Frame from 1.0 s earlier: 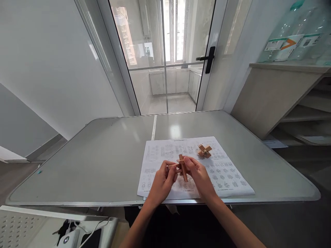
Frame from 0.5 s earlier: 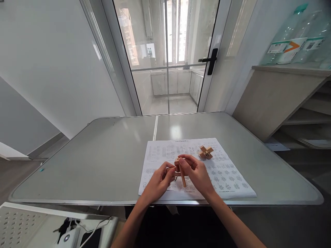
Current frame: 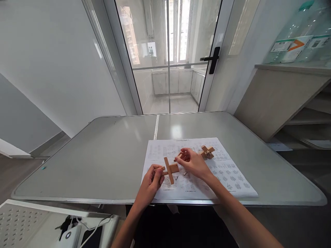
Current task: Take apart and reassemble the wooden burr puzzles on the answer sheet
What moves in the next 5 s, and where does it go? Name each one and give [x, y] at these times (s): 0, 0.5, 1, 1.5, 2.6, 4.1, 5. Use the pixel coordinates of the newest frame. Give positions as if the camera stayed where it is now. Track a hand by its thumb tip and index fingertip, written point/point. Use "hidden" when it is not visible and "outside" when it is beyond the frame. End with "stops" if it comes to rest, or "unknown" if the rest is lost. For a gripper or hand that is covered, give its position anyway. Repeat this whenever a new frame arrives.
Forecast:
reddish wooden puzzle piece with a narrow notch: [169, 169] [166, 168] [174, 172] [157, 158] [173, 157] [149, 150] [149, 150]
reddish C-shaped wooden puzzle piece: [179, 157] [175, 161] [175, 161] [175, 161] [177, 161] [154, 149] [154, 149]
reddish wooden puzzle piece with a closed slot: [169, 170] [165, 169] [185, 173] [190, 164] [183, 161] [160, 148] [160, 148]
pale C-shaped wooden puzzle block: [207, 152] [207, 152] [207, 152] [207, 152] [207, 152] [207, 152] [187, 181]
pale notched wooden puzzle block: [208, 152] [208, 152] [208, 152] [208, 152] [208, 152] [207, 152] [186, 184]
pale notched wooden puzzle block: [207, 154] [207, 154] [207, 154] [207, 154] [207, 154] [207, 154] [185, 186]
left hand: [162, 169]/[163, 174] [158, 167]/[160, 173] [169, 165]/[168, 174] [154, 157]/[155, 160] [184, 169]/[179, 155] [165, 179]/[168, 175] [182, 188]/[189, 175]
right hand: [176, 158]/[178, 153] [177, 168]/[173, 154] [179, 189]/[175, 156] [183, 177]/[183, 150] [194, 176]/[190, 161] [205, 156]/[211, 145] [192, 200]/[181, 170]

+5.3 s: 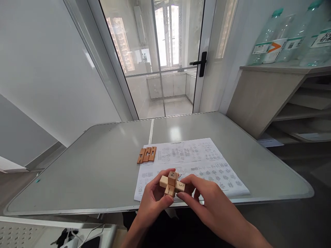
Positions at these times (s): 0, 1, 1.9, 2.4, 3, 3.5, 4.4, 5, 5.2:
pale C-shaped wooden puzzle block: [172, 182] [171, 180] [170, 182] [180, 182] [190, 176] [191, 174] [191, 174] [191, 177] [184, 174]
pale notched wooden puzzle block: [172, 184] [172, 183] [176, 181] [170, 181] [165, 180] [177, 187] [200, 175] [196, 176] [183, 169]
pale notched wooden puzzle block: [170, 189] [170, 187] [171, 188] [169, 186] [165, 185] [178, 194] [184, 175] [185, 177] [185, 179]
left hand: [173, 196]/[174, 171] [172, 192]/[171, 172] [164, 175]/[179, 179] [164, 176]/[176, 178] [170, 192]/[165, 171] [184, 207]/[176, 179] [190, 188]/[189, 168] [200, 191]/[196, 170] [192, 186]/[187, 167]
right hand: [179, 192]/[179, 195] [180, 186]/[184, 197] [182, 184]/[178, 183] [181, 192]/[176, 170] [188, 181]/[186, 164] [183, 189]/[182, 194] [197, 166]/[200, 172] [199, 168]/[196, 167] [200, 169]/[197, 168]

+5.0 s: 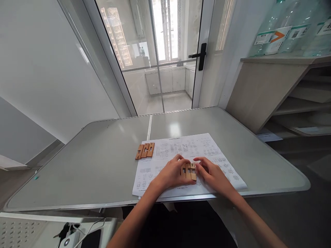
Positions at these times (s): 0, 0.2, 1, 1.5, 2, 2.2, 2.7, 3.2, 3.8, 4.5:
pale C-shaped wooden puzzle block: [188, 172] [181, 170] [139, 164] stops
pale notched wooden puzzle block: [193, 172] [181, 164] [141, 161] stops
pale notched wooden puzzle block: [183, 172] [183, 175] [138, 167] [136, 170] stops
left hand: [197, 186]/[194, 165] [190, 181]/[185, 163] [147, 162]/[134, 163] [128, 171]/[124, 173] [130, 176]/[121, 186] [130, 177]/[121, 187] [129, 178]/[120, 188] [128, 178]/[119, 189] [128, 179]/[121, 189] [146, 161]/[140, 154]
right hand: [197, 163]/[194, 162] [198, 164]/[195, 164] [196, 167]/[195, 167] [197, 167]/[195, 167] [197, 167]/[196, 168] [197, 167]/[196, 168] stops

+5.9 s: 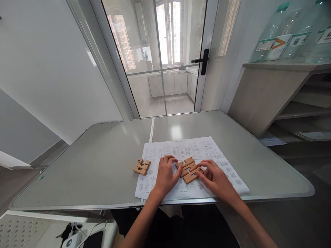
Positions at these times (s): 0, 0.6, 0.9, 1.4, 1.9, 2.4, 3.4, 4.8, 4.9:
reddish wooden puzzle piece with a narrow notch: [185, 163] [183, 162] [174, 164] [176, 169] [180, 174] [179, 173] [177, 174] [178, 177] [178, 177]
reddish C-shaped wooden puzzle piece: [189, 169] [180, 168] stops
reddish wooden puzzle piece with a closed slot: [192, 176] [192, 175] [191, 174] [190, 168] [189, 167] [188, 167] [185, 168] [180, 168] [180, 168]
left hand: [180, 166]/[179, 162] [178, 163]/[177, 164] [170, 166]/[169, 170] [169, 171]/[170, 173] [176, 176]/[178, 179] [175, 175]/[176, 180] [173, 175]/[176, 179] [179, 178]/[179, 185] [179, 178]/[179, 185]
right hand: [197, 171]/[196, 169] [192, 177]/[195, 170] [192, 176]/[194, 175] [190, 169]/[185, 170] [189, 173]/[186, 165] [189, 175]/[186, 159] [187, 177]/[183, 160] [185, 179]/[179, 164] [186, 179]/[179, 164]

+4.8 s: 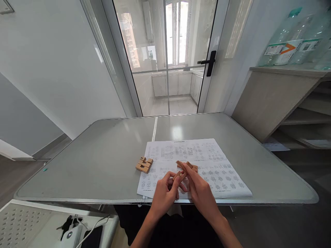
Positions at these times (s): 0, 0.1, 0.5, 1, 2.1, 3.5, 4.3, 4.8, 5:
reddish wooden puzzle piece with a narrow notch: [180, 176] [180, 176] [180, 175] [180, 176] [188, 184] [185, 177] [181, 178] [187, 177] [188, 177]
reddish C-shaped wooden puzzle piece: [190, 167] [190, 167] [190, 167] [190, 167] [190, 167] [189, 166] [192, 172] stops
reddish wooden puzzle piece with a closed slot: [183, 167] [183, 167] [182, 166] [182, 166] [181, 179] [181, 178] [184, 177] [187, 178] [187, 178]
left hand: [182, 177]/[182, 183] [182, 177]/[181, 184] [182, 176]/[182, 182] [183, 176]/[183, 183] [178, 178]/[183, 181] [178, 177]/[178, 183] [182, 181]/[181, 187] [184, 184]/[183, 187] [184, 184]/[183, 188]
right hand: [188, 178]/[183, 163] [188, 178]/[183, 162] [187, 179]/[183, 162] [187, 178]/[181, 163] [188, 187]/[179, 179] [195, 170]/[193, 167] [199, 178]/[192, 186] [195, 182]/[186, 186] [194, 182]/[185, 185]

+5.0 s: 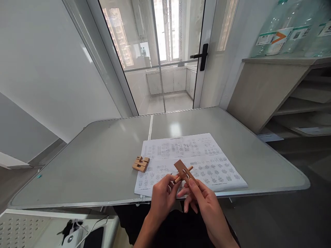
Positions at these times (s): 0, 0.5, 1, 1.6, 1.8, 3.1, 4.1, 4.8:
reddish wooden puzzle piece with a narrow notch: [183, 174] [185, 176] [185, 174] [181, 174] [179, 172] [216, 138] stops
reddish C-shaped wooden puzzle piece: [184, 172] [183, 175] [182, 175] [180, 172] [178, 170] [216, 137] stops
reddish wooden puzzle piece with a closed slot: [183, 175] [184, 176] [185, 173] [181, 172] [180, 170] [215, 139] stops
pale C-shaped wooden puzzle block: [141, 164] [141, 164] [141, 164] [141, 164] [141, 164] [141, 164] [141, 163] [151, 167]
pale notched wooden puzzle block: [143, 160] [143, 160] [143, 160] [143, 160] [143, 160] [143, 160] [143, 160] [154, 163]
pale notched wooden puzzle block: [139, 167] [139, 167] [139, 167] [139, 167] [139, 167] [139, 167] [140, 167] [148, 171]
left hand: [180, 181]/[180, 185] [180, 182]/[180, 184] [179, 183]/[179, 185] [175, 183]/[177, 182] [174, 182]/[176, 181] [177, 178]/[176, 184] [148, 162]/[136, 154] [158, 169]/[151, 157]
right hand: [189, 179]/[180, 183] [188, 181]/[178, 190] [189, 179]/[178, 187] [188, 178]/[178, 186] [186, 175]/[177, 183] [197, 161]/[198, 167] stops

